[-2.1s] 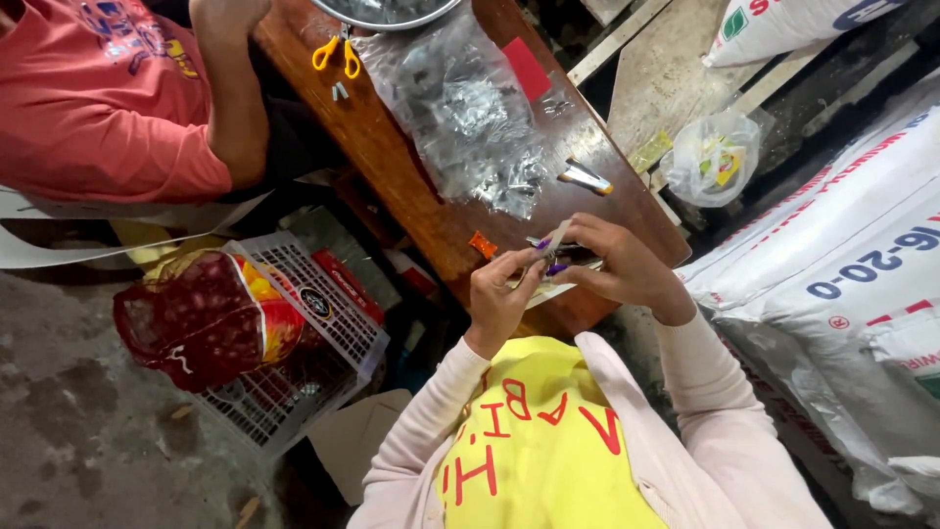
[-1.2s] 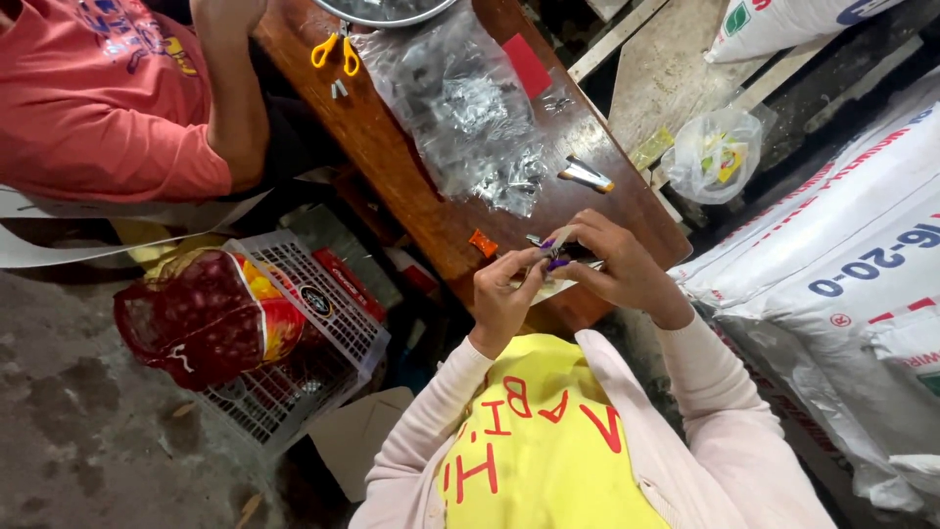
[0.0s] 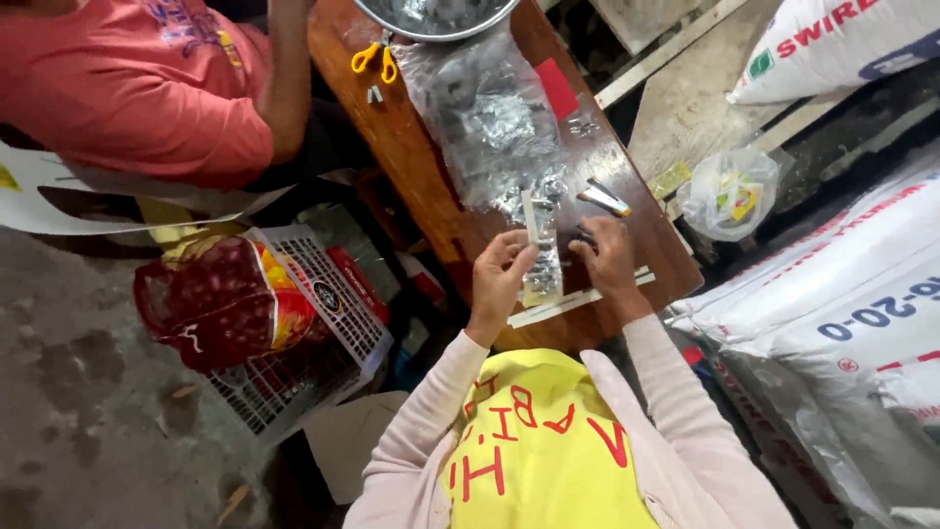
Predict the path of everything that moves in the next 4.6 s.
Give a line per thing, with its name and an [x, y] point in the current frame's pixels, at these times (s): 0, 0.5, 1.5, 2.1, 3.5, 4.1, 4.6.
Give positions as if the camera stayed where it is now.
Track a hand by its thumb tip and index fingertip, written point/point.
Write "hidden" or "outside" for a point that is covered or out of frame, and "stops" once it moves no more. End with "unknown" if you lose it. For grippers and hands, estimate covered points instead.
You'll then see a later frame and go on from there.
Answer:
strip of small clear packets on a cardboard backing: [540, 253] [497, 243] [460, 235] [463, 229] [487, 239] [489, 242] [499, 254]
left hand: [537, 246]/[531, 231] [458, 163]/[463, 165] [396, 139]/[438, 121] [404, 144]/[448, 112] [446, 171]/[500, 139] [451, 181]/[518, 152] [468, 192]/[540, 172]
right hand: [568, 243]/[579, 220] [518, 314]/[523, 266] [507, 292]/[507, 267] [501, 308]/[506, 272] [507, 281]/[520, 230] [504, 283]/[516, 237] [500, 285]/[513, 221]

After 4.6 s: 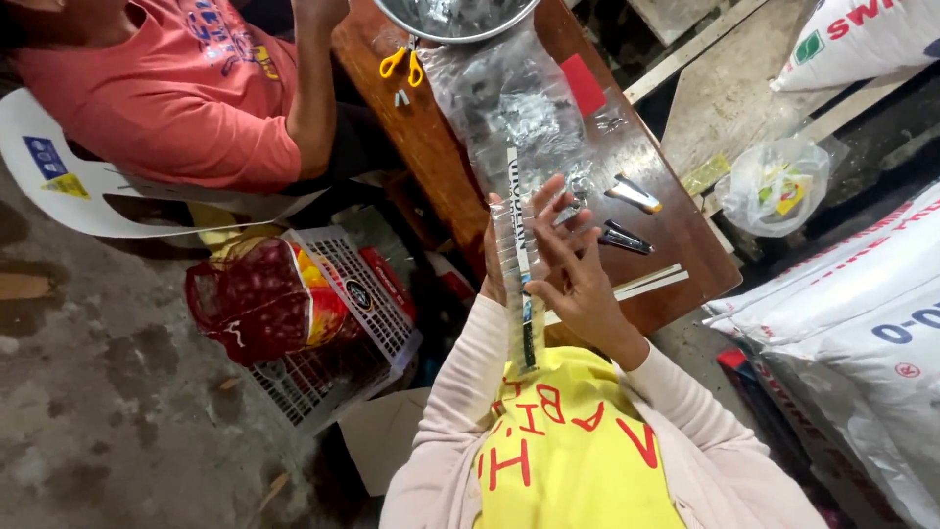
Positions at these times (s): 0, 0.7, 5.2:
strip of small clear packets on a cardboard backing: [521, 257] [533, 270] [635, 153]
left hand: [490, 196]/[562, 174] [524, 197]/[546, 198] [535, 372]/[594, 405]
right hand: [521, 288]/[534, 224] [537, 280]/[560, 216] [649, 119]/[652, 110]

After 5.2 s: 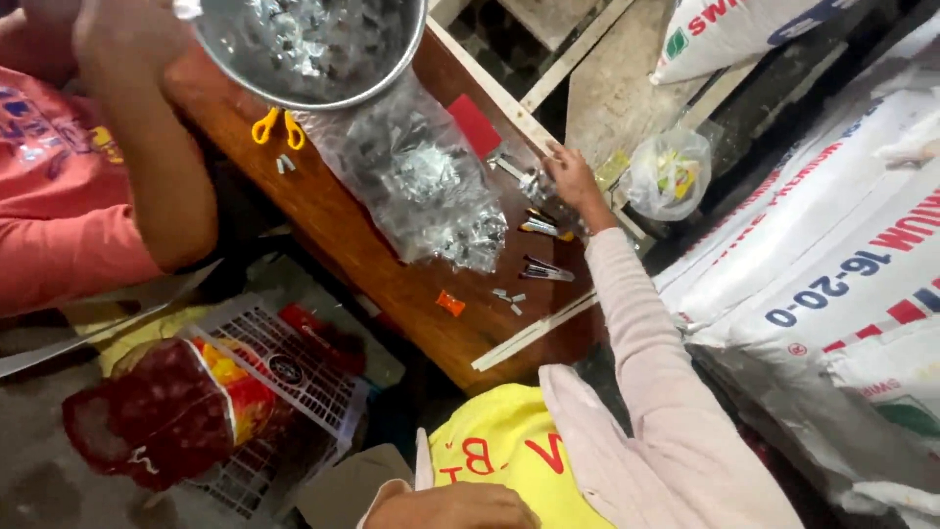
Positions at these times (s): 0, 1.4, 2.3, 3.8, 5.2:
strip of small clear packets on a cardboard backing: [538, 187] [576, 213] [620, 267] [449, 394] [391, 362]
left hand: outside outside [573, 334]/[574, 308] [461, 397]/[452, 375] [397, 365]/[394, 362]
right hand: [544, 155]/[545, 141] [601, 267]/[616, 234] [612, 256]/[627, 240] [559, 309]/[561, 306] [403, 317]/[391, 331]

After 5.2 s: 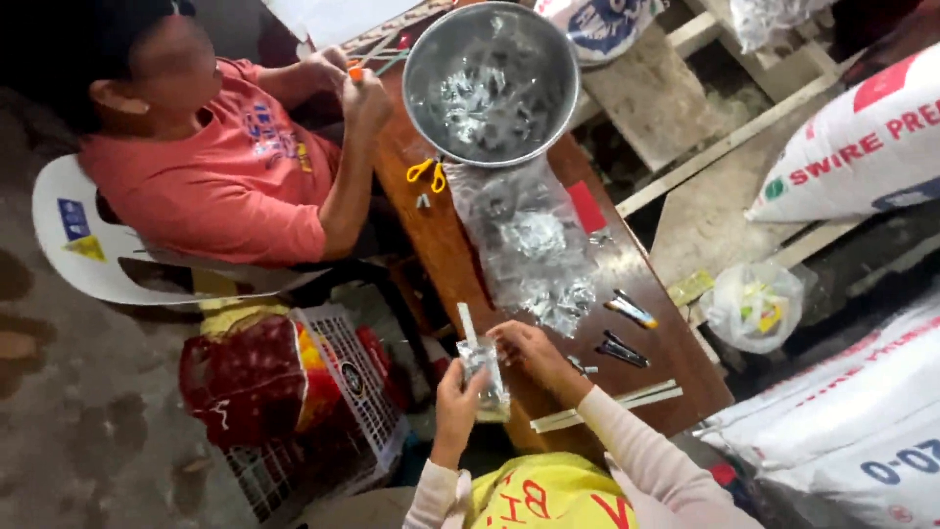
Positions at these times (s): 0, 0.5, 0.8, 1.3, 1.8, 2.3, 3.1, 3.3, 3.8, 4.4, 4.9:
strip of small clear packets on a cardboard backing: [482, 367] [584, 331] [678, 382] [700, 417] [698, 435] [686, 435] [651, 388] [613, 385] [580, 388] [565, 406] [625, 415]
yellow-handled scissors: [429, 170] [429, 170] [429, 170] [429, 170] [435, 174] [437, 169] [496, 271] [597, 374] [602, 407] [663, 417] [686, 444]
left hand: [487, 371]/[484, 368] [478, 238]/[479, 235] [449, 195]/[447, 188] [449, 195]/[446, 183] [440, 190]/[435, 176] [451, 181]/[435, 179] [503, 291]/[495, 286] [599, 404]/[590, 389] [568, 398]/[576, 395] [557, 377]/[567, 378] [632, 423]/[629, 410]
right hand: [504, 330]/[487, 341] [567, 361]/[584, 316] [664, 396]/[687, 375] [696, 417]/[711, 410] [696, 436]/[703, 430] [678, 438]/[694, 433] [642, 399]/[657, 373] [616, 404]/[608, 377] [588, 417]/[585, 419] [658, 425]/[652, 400] [684, 459]/[680, 420]

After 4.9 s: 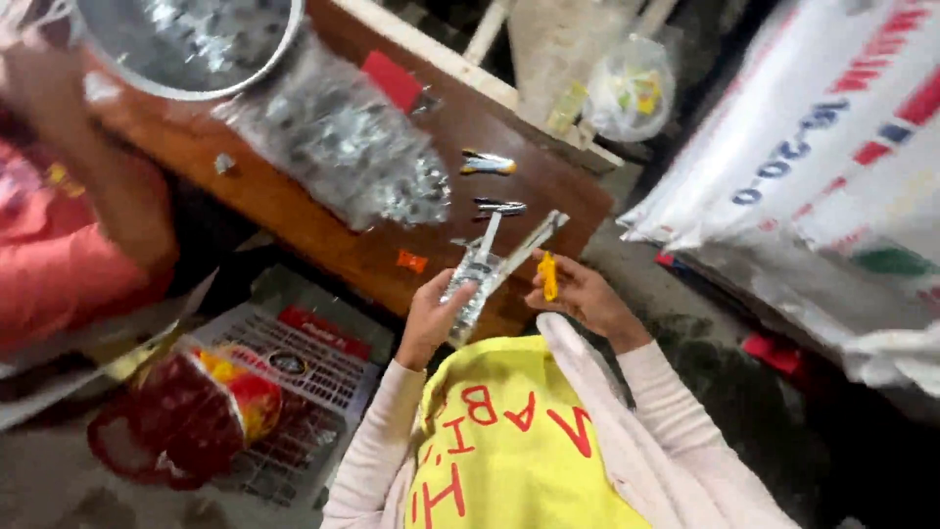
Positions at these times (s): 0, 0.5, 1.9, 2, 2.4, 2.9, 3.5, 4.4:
strip of small clear packets on a cardboard backing: [472, 282] [492, 276] [439, 146] [424, 141] [373, 215] [369, 270] [376, 271] [409, 285]
yellow-handled scissors: [548, 273] [549, 277] [534, 143] [540, 140] [470, 105] [491, 85] [379, 190] [432, 269]
left hand: [478, 287]/[476, 275] [503, 265]/[502, 263] [451, 126]/[451, 128] [428, 117]/[430, 125] [362, 206]/[371, 199] [357, 271]/[371, 261] [372, 272]/[363, 250] [330, 246]/[340, 237]
right hand: [547, 289]/[536, 254] [549, 292]/[531, 272] [530, 151]/[529, 139] [537, 155]/[539, 137] [472, 123]/[480, 85] [492, 101]/[501, 85] [379, 222]/[367, 186] [421, 312]/[412, 275]

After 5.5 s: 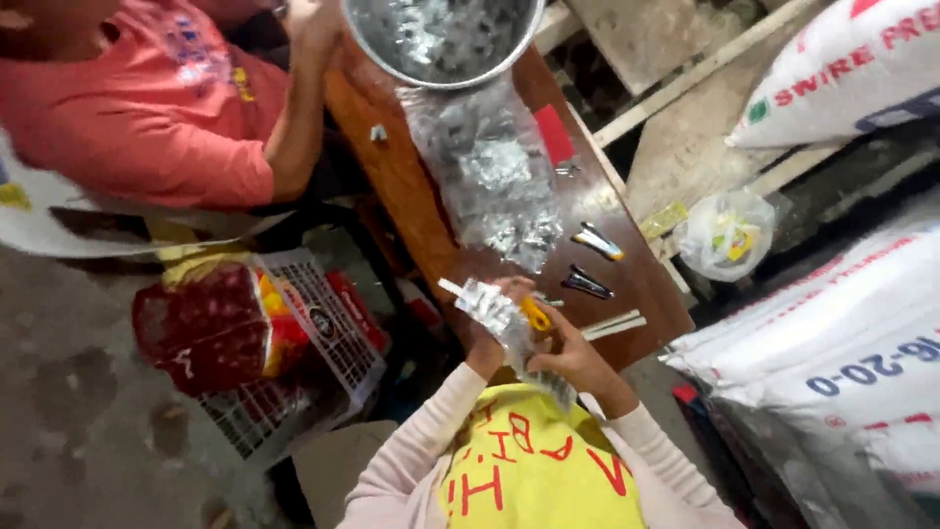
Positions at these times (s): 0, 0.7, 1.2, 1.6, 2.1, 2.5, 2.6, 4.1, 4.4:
strip of small clear packets on a cardboard backing: [507, 331] [626, 276] [585, 158] [580, 219] [570, 248] [577, 221] [590, 204] [569, 157] [565, 152]
yellow-handled scissors: [535, 313] [426, 256] [438, 241] stops
left hand: [532, 291]/[538, 286] [432, 239]/[421, 230] [441, 235]/[425, 217] [510, 191]/[553, 216] [545, 198]/[555, 183] [544, 169]/[538, 169] [557, 163]/[561, 164] [484, 293]/[489, 281] [491, 294]/[499, 284]
right hand: [522, 375]/[528, 303] [606, 273]/[609, 229] [586, 163]/[597, 121] [581, 236]/[590, 190] [580, 282]/[585, 231] [593, 262]/[602, 228] [604, 244]/[613, 213] [578, 189]/[599, 160] [566, 182]/[587, 158]

